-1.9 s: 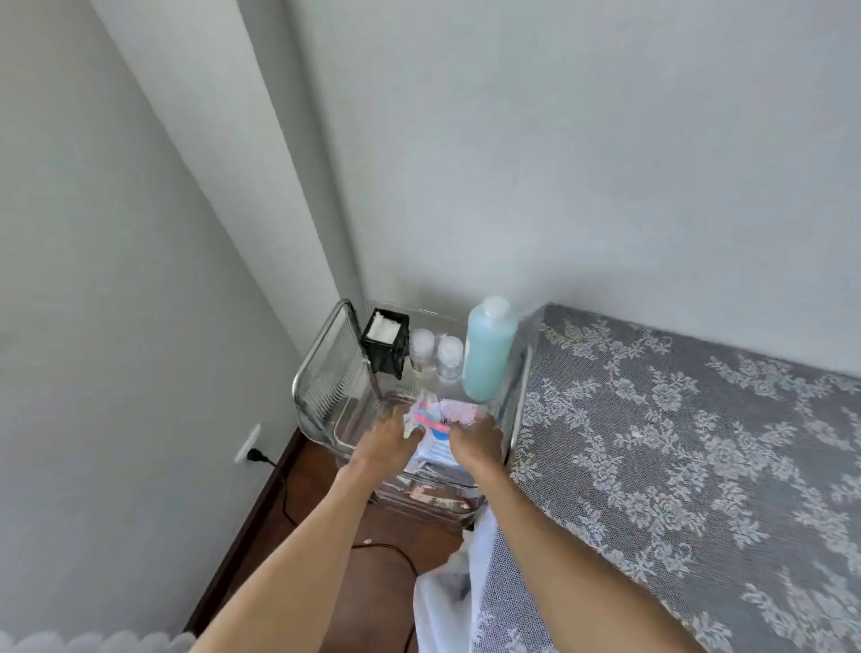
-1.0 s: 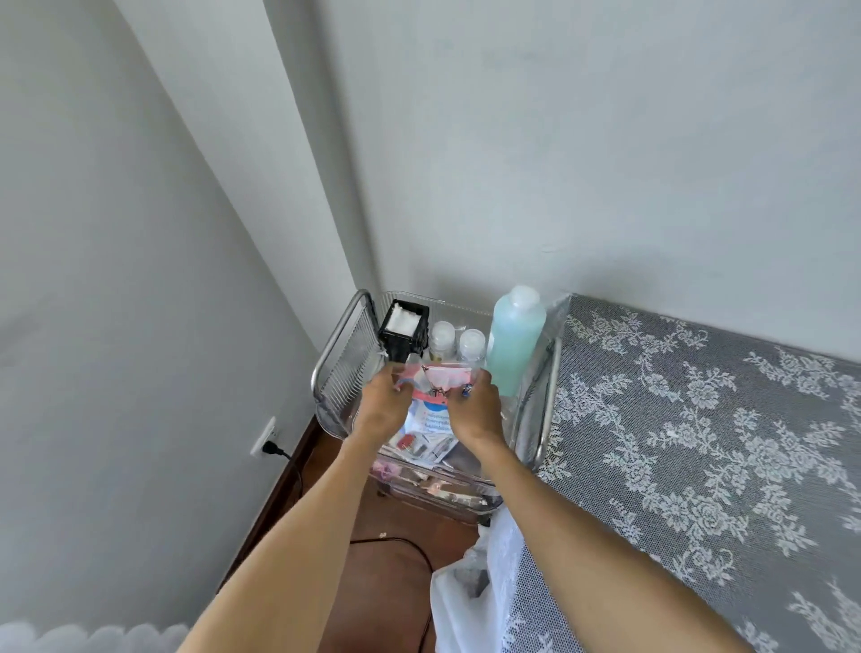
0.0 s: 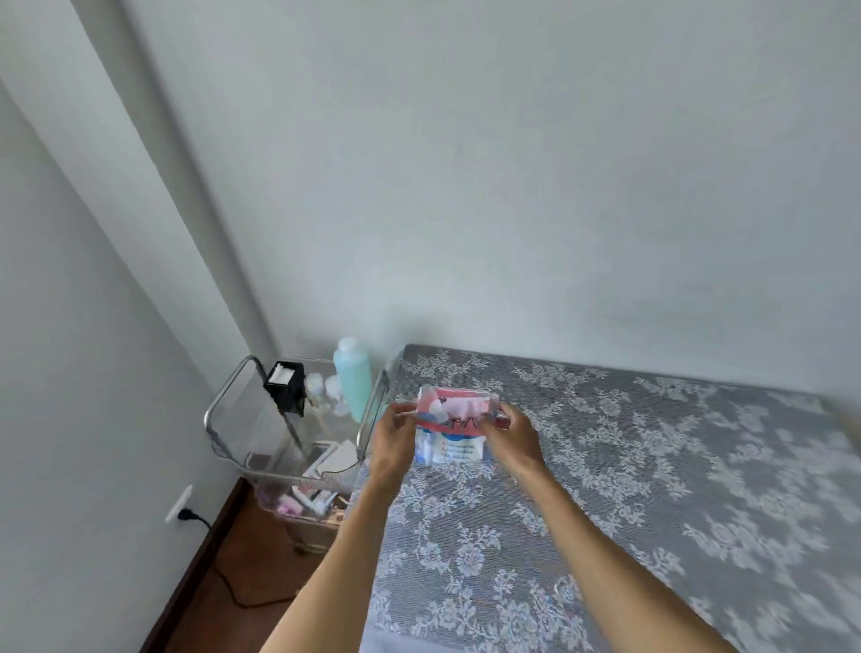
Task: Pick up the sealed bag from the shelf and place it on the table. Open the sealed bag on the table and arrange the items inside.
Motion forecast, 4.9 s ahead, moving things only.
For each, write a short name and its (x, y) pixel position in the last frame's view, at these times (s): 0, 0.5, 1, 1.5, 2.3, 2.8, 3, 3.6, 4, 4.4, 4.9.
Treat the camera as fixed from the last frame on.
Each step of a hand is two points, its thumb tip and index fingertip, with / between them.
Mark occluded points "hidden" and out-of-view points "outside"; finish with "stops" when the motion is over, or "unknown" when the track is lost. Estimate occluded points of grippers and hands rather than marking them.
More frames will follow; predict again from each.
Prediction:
pink and blue printed zip bag: (451, 425) (564, 511) (571, 536) (569, 530) (555, 540) (558, 542) (560, 539) (564, 532) (566, 536) stops
left hand: (417, 416)/(418, 409) (523, 495)/(532, 503) (532, 533)/(539, 528) (538, 540)/(529, 524) (538, 546)/(529, 523) (530, 551)/(514, 511) (528, 544)/(514, 498) (528, 530)/(525, 522) (520, 497)/(540, 539) (538, 515)/(538, 536) (528, 518)/(532, 520)
right hand: (476, 417)/(483, 406) (606, 496)/(595, 508) (610, 526)/(601, 538) (609, 515)/(609, 497) (558, 515)/(558, 506) (587, 557)/(594, 499) (587, 546)/(595, 491) (593, 506)/(593, 561) (590, 518)/(595, 563) (593, 525)/(593, 571) (591, 525)/(584, 548)

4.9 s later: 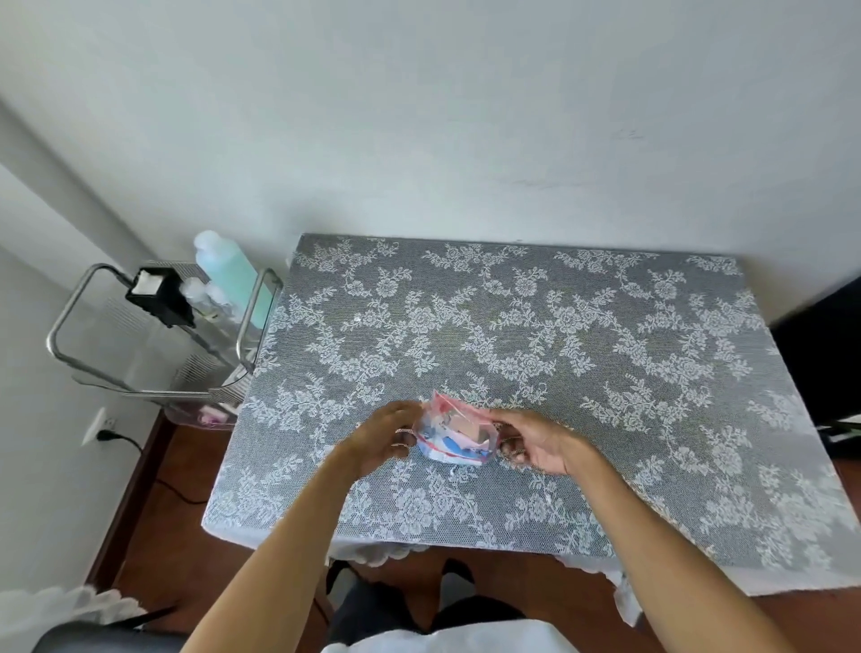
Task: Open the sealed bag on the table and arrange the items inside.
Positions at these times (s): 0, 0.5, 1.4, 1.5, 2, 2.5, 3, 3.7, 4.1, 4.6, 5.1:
pink and blue printed zip bag: (455, 431) (448, 421) (438, 419) (440, 414) (446, 412) (452, 420) (450, 419) (473, 427) (468, 436) (458, 432) (457, 422)
left hand: (419, 414)/(426, 414) (420, 410)/(427, 410) (411, 407)/(417, 413) (420, 413)/(422, 412) (428, 418)/(433, 408) (431, 423)/(425, 413) (426, 403)/(433, 407) (444, 399)/(448, 424) (436, 414)/(445, 425) (435, 407)/(436, 404) (433, 416)/(430, 418)
right hand: (481, 415)/(479, 434) (473, 425)/(469, 399) (463, 427)/(469, 382) (469, 418)/(475, 378) (454, 425)/(458, 392) (455, 395)/(461, 383) (454, 411)/(459, 393) (516, 364)/(516, 369) (489, 412)/(494, 431) (488, 425)/(489, 413) (490, 409)/(488, 397)

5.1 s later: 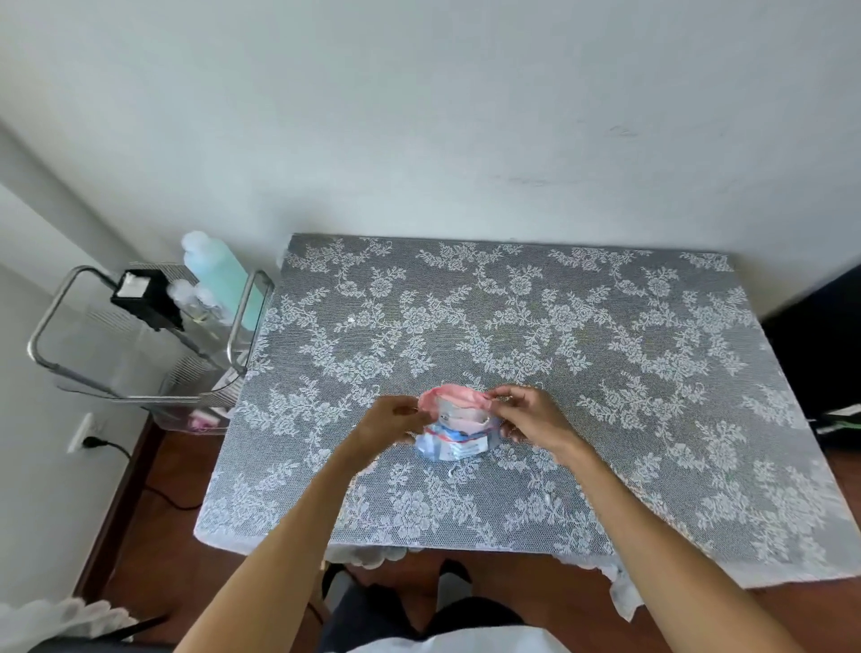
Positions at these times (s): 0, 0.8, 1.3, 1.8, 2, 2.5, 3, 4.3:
pink and blue printed zip bag: (455, 423) (446, 419) (447, 411) (450, 411) (445, 409) (446, 400) (453, 419) (456, 386)
left hand: (430, 418)/(428, 420) (421, 412)/(415, 392) (423, 400)/(417, 390) (413, 396)/(411, 392) (411, 392)/(408, 391) (422, 427)/(409, 396) (423, 433)/(425, 425) (427, 382)/(432, 366)
right hand: (488, 409)/(486, 397) (482, 404)/(480, 387) (488, 396)/(484, 383) (491, 393)/(488, 382) (488, 411)/(487, 371) (481, 407)/(482, 395) (487, 390)/(490, 386) (498, 381)/(496, 381)

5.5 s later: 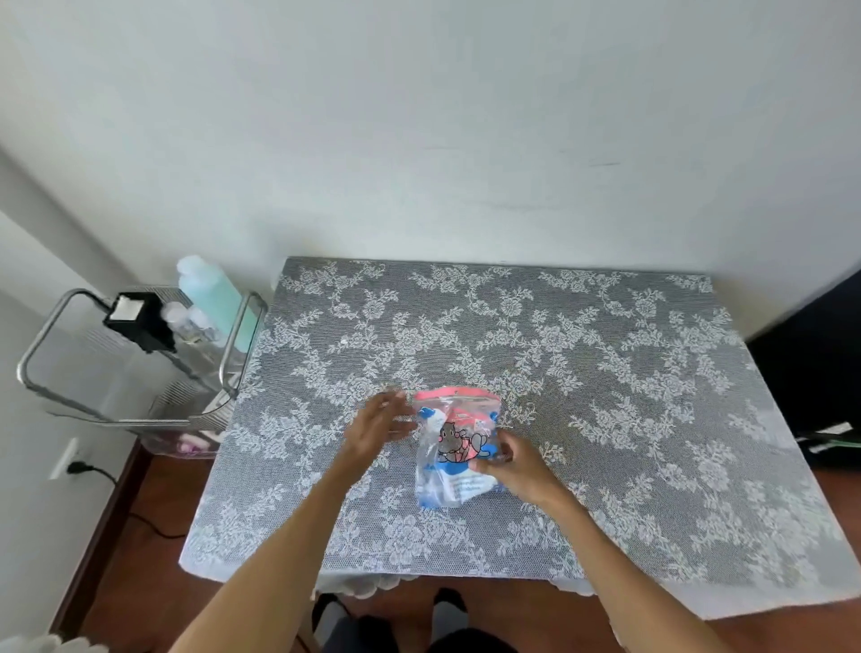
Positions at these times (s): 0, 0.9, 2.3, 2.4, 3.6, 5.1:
pink and blue printed zip bag: (456, 447) (437, 467) (438, 475) (440, 474) (459, 441) (466, 443)
left hand: (400, 398)/(410, 400) (406, 412)/(410, 416) (472, 412)/(464, 415) (467, 403)/(466, 406) (422, 391)/(430, 396) (453, 448)/(448, 436)
right hand: (467, 467)/(482, 437) (491, 442)/(488, 439) (454, 464)/(460, 440) (457, 466)/(458, 449) (485, 403)/(486, 409) (494, 400)/(496, 398)

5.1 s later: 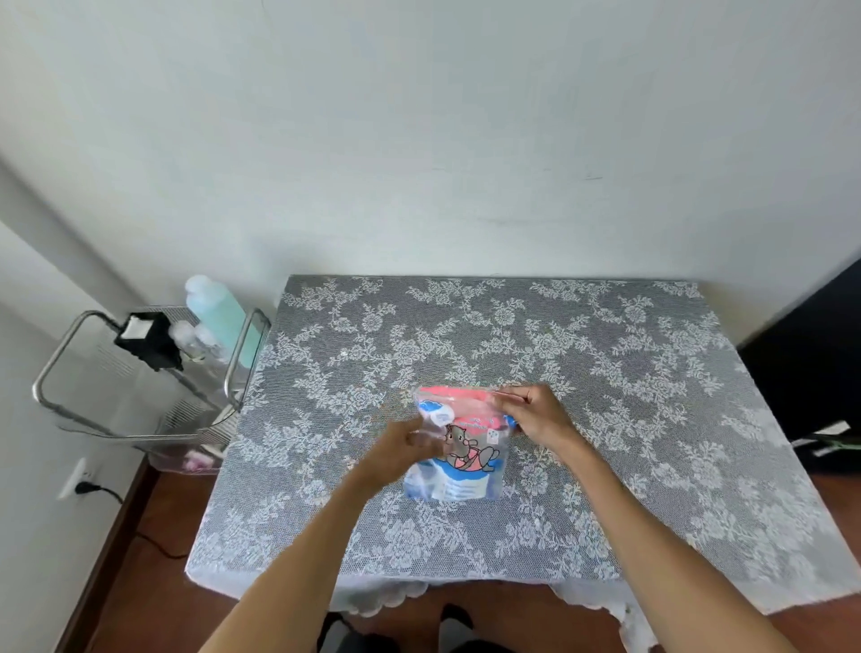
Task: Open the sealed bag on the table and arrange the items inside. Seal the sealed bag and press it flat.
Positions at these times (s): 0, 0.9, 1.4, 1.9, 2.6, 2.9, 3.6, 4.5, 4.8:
pink and blue printed zip bag: (460, 444) (449, 497) (446, 496) (442, 495) (447, 486) (443, 479) (442, 427) (452, 424) (449, 437)
left hand: (448, 450)/(443, 439) (425, 436)/(426, 431) (437, 482)/(436, 453) (444, 490)/(431, 445) (414, 428)/(406, 428) (411, 421)/(411, 426) (411, 381)/(414, 387) (417, 373)/(419, 376) (436, 381)/(438, 384)
right hand: (485, 401)/(488, 401) (475, 438)/(476, 427) (455, 474)/(470, 443) (451, 479)/(469, 441) (473, 438)/(497, 423) (487, 432)/(492, 435) (490, 391)/(489, 391) (496, 369)/(501, 364) (450, 388)/(451, 373)

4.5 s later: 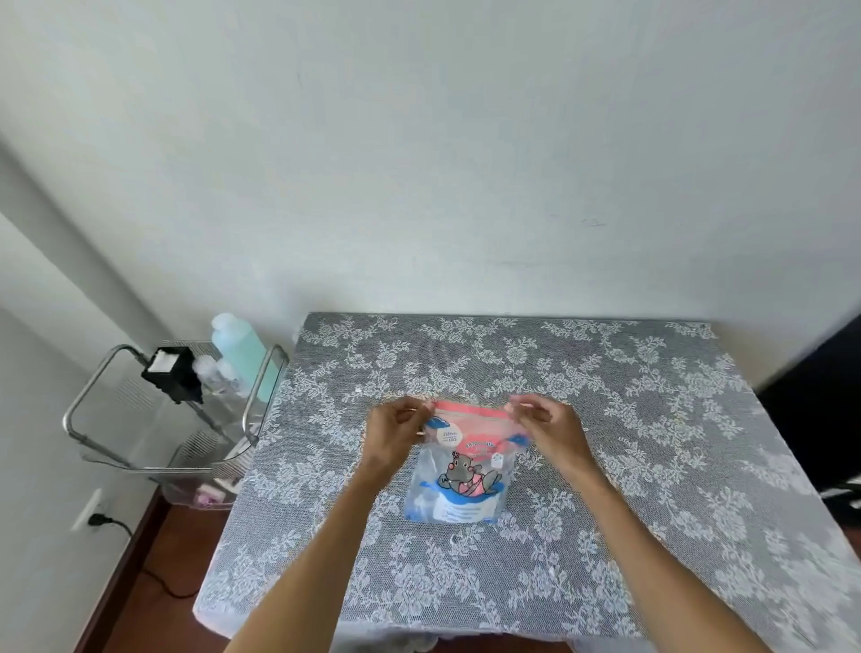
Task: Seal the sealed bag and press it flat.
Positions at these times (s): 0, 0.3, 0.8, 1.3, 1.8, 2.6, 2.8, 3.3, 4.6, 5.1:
pink and blue printed zip bag: (464, 464) (460, 477) (450, 470) (456, 478) (448, 484) (449, 466) (444, 473) (439, 468) (448, 458) (454, 466)
left hand: (430, 411)/(431, 415) (448, 420)/(451, 423) (443, 431)/(442, 428) (440, 436)/(438, 434) (431, 430)/(433, 432) (432, 426)/(433, 427) (423, 422)/(424, 427) (440, 421)/(439, 401) (463, 402)/(460, 398) (463, 404)/(462, 400)
right hand: (507, 409)/(513, 404) (462, 428)/(463, 412) (456, 430)/(456, 433) (462, 443)/(464, 437) (473, 444)/(472, 436) (477, 428)/(476, 424) (481, 423)/(479, 415) (467, 414)/(460, 417) (475, 400)/(477, 398) (468, 408)/(472, 402)

